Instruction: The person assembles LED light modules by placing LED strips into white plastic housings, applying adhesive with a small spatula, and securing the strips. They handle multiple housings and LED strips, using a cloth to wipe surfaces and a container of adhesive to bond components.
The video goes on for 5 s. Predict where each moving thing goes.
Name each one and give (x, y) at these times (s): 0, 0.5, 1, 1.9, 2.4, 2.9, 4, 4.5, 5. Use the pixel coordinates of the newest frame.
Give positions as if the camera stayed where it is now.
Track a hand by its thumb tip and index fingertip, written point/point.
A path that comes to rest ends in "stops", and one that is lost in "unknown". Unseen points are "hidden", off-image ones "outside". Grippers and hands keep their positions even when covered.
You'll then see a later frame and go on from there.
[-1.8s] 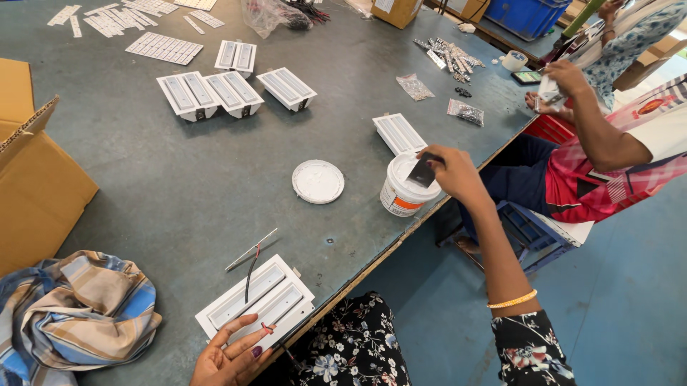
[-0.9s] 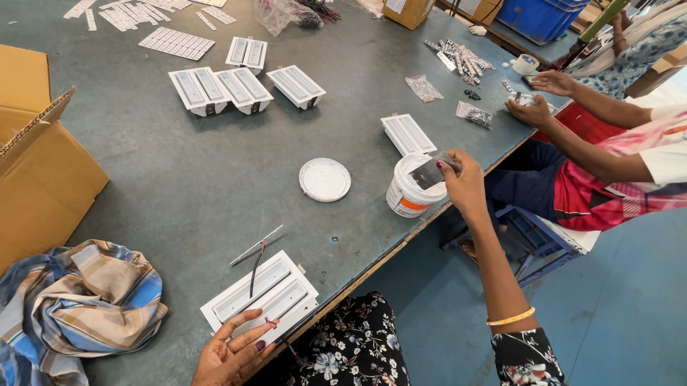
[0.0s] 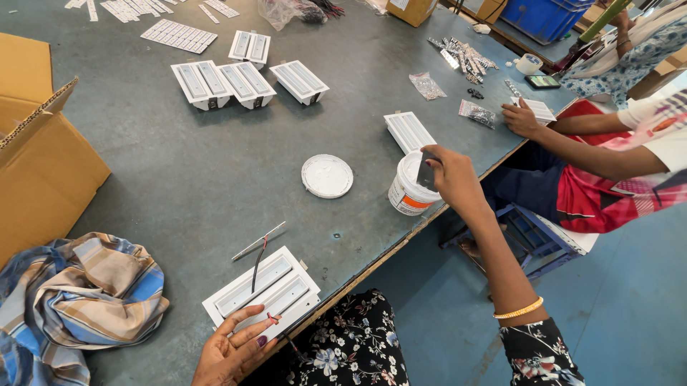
flat metal spatula: (428, 172) (439, 173) (442, 176) (322, 312) (319, 311) (322, 314) (327, 308) (312, 313) (319, 316)
left hand: (263, 333)/(263, 305) (263, 334)/(262, 309) (263, 334)/(263, 310) (279, 342)/(277, 309) (277, 342)/(277, 312) (278, 340)/(276, 311) (284, 342)/(279, 313) stops
right hand: (431, 161)/(425, 148) (444, 168)/(443, 159) (449, 166)/(449, 158) (350, 334)/(330, 316) (342, 334)/(320, 318) (349, 335)/(326, 324) (353, 325)/(330, 312) (339, 330)/(315, 318) (347, 332)/(323, 323)

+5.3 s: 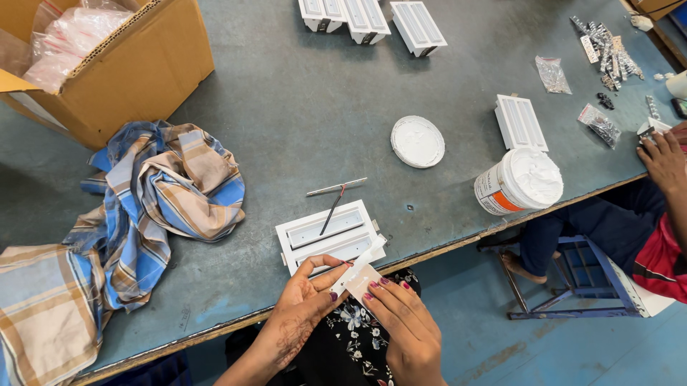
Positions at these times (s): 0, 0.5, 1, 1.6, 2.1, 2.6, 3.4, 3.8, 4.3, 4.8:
flat metal spatula: (364, 285) (355, 286) (355, 289) (358, 294) (396, 272) (461, 245) (541, 182) (544, 178) (541, 177) (551, 189)
white LED strip with wires: (359, 265) (362, 263) (362, 265) (364, 266) (363, 270) (351, 279) (347, 277) (345, 283) (339, 281) (345, 280)
left hand: (337, 289)/(338, 264) (338, 295)/(341, 265) (332, 281)/(340, 266) (338, 265)/(357, 262) (345, 270)/(358, 264) (342, 271)/(348, 266) (320, 274)/(341, 267) (334, 282)/(341, 273) (326, 279)/(332, 274) (333, 279)/(335, 274)
right hand: (390, 310)/(370, 293) (378, 309)/(360, 294) (380, 317)/(360, 302) (381, 319)/(364, 307) (418, 295)/(407, 278) (482, 273)/(479, 254) (551, 183)/(546, 166) (547, 178)/(546, 156) (540, 171)/(536, 151) (557, 185)/(566, 178)

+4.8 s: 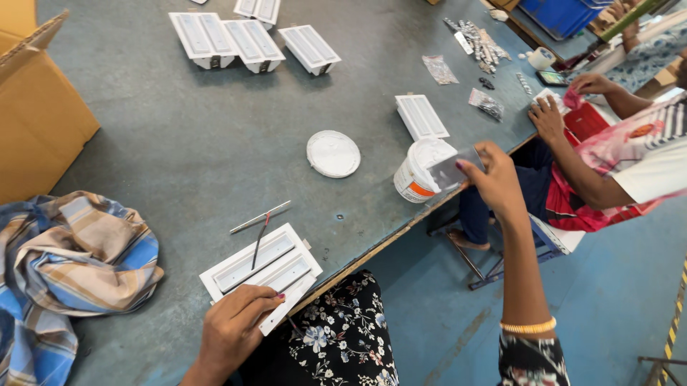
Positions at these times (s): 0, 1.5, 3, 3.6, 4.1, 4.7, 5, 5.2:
flat metal spatula: (454, 168) (297, 315) (309, 297) (308, 287) (317, 298) (313, 304) (320, 282) (316, 287)
white LED strip with wires: (288, 303) (299, 289) (296, 294) stops
left hand: (276, 307)/(276, 300) (289, 299)/(284, 292) (287, 298)/(286, 289) (288, 299)/(284, 288) (289, 299)/(285, 289) (291, 299)/(285, 288) (281, 302)/(288, 280) (285, 300)/(290, 283)
right hand: (457, 164)/(463, 157) (328, 333)/(308, 325) (340, 312)/(316, 303) (341, 306)/(318, 292) (343, 319)/(324, 303) (342, 322)/(323, 307) (348, 305)/(327, 284) (346, 314)/(323, 291)

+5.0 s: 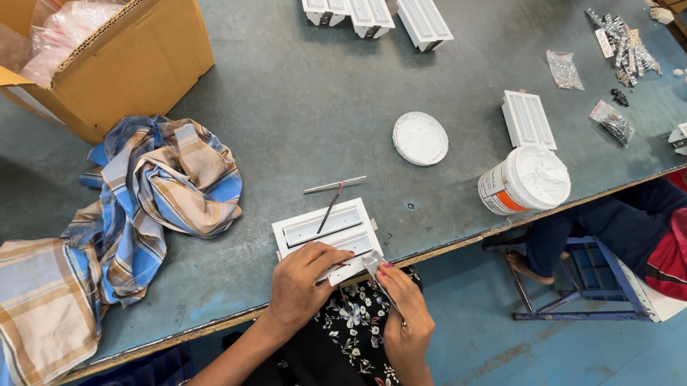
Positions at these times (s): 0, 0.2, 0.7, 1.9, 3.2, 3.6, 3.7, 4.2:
flat metal spatula: (376, 267) (370, 271) (374, 287) (376, 285) (375, 277) (368, 291) (373, 292) (370, 278)
left hand: (334, 274)/(347, 256) (338, 274)/(348, 259) (341, 272)/(343, 263) (349, 282)/(353, 265) (349, 280)/(349, 261) (346, 282)/(348, 263) stops
right hand: (397, 299)/(383, 272) (392, 307)/(377, 278) (392, 316)/(384, 295) (397, 307)/(389, 288) (390, 304)/(384, 280) (385, 319)/(380, 296) (391, 318)/(385, 297) (384, 311)/(377, 286)

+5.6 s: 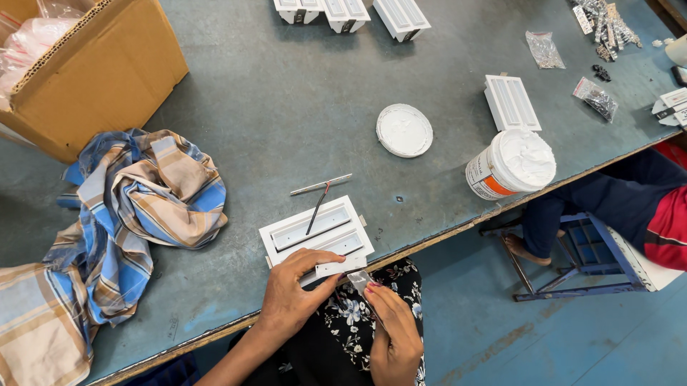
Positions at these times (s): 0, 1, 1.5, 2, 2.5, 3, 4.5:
flat metal spatula: (362, 283) (337, 278) (335, 288) (358, 277) (441, 209) (415, 168) (415, 170)
white LED strip with wires: (340, 265) (343, 262) (343, 262) (339, 265) (333, 260) (326, 252) (322, 254)
left hand: (338, 278)/(339, 260) (338, 278)/(340, 257) (339, 279)/(341, 256) (337, 277)/(337, 257) (331, 273)/(330, 254) (324, 264)/(323, 249) (301, 270)/(284, 232)
right hand: (379, 310)/(371, 287) (351, 306)/(343, 285) (350, 320)/(339, 298) (365, 310)/(358, 287) (445, 212)/(447, 208) (417, 175)/(430, 163) (366, 237)/(358, 238)

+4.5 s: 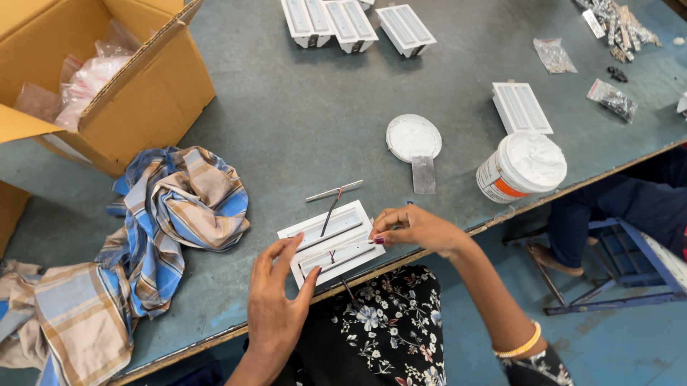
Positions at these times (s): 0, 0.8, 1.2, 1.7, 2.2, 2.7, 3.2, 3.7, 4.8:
left hand: (316, 272)/(300, 235) (313, 262)/(315, 243) (315, 265)/(314, 247) (315, 266)/(316, 247) stops
right hand: (379, 241)/(372, 243) (372, 232)/(366, 238) (379, 233)/(371, 228) (362, 263)/(361, 237) (367, 261)/(363, 239) (377, 263)/(368, 243) (401, 255)/(385, 240) (393, 269)/(372, 244) (394, 183)/(409, 161)

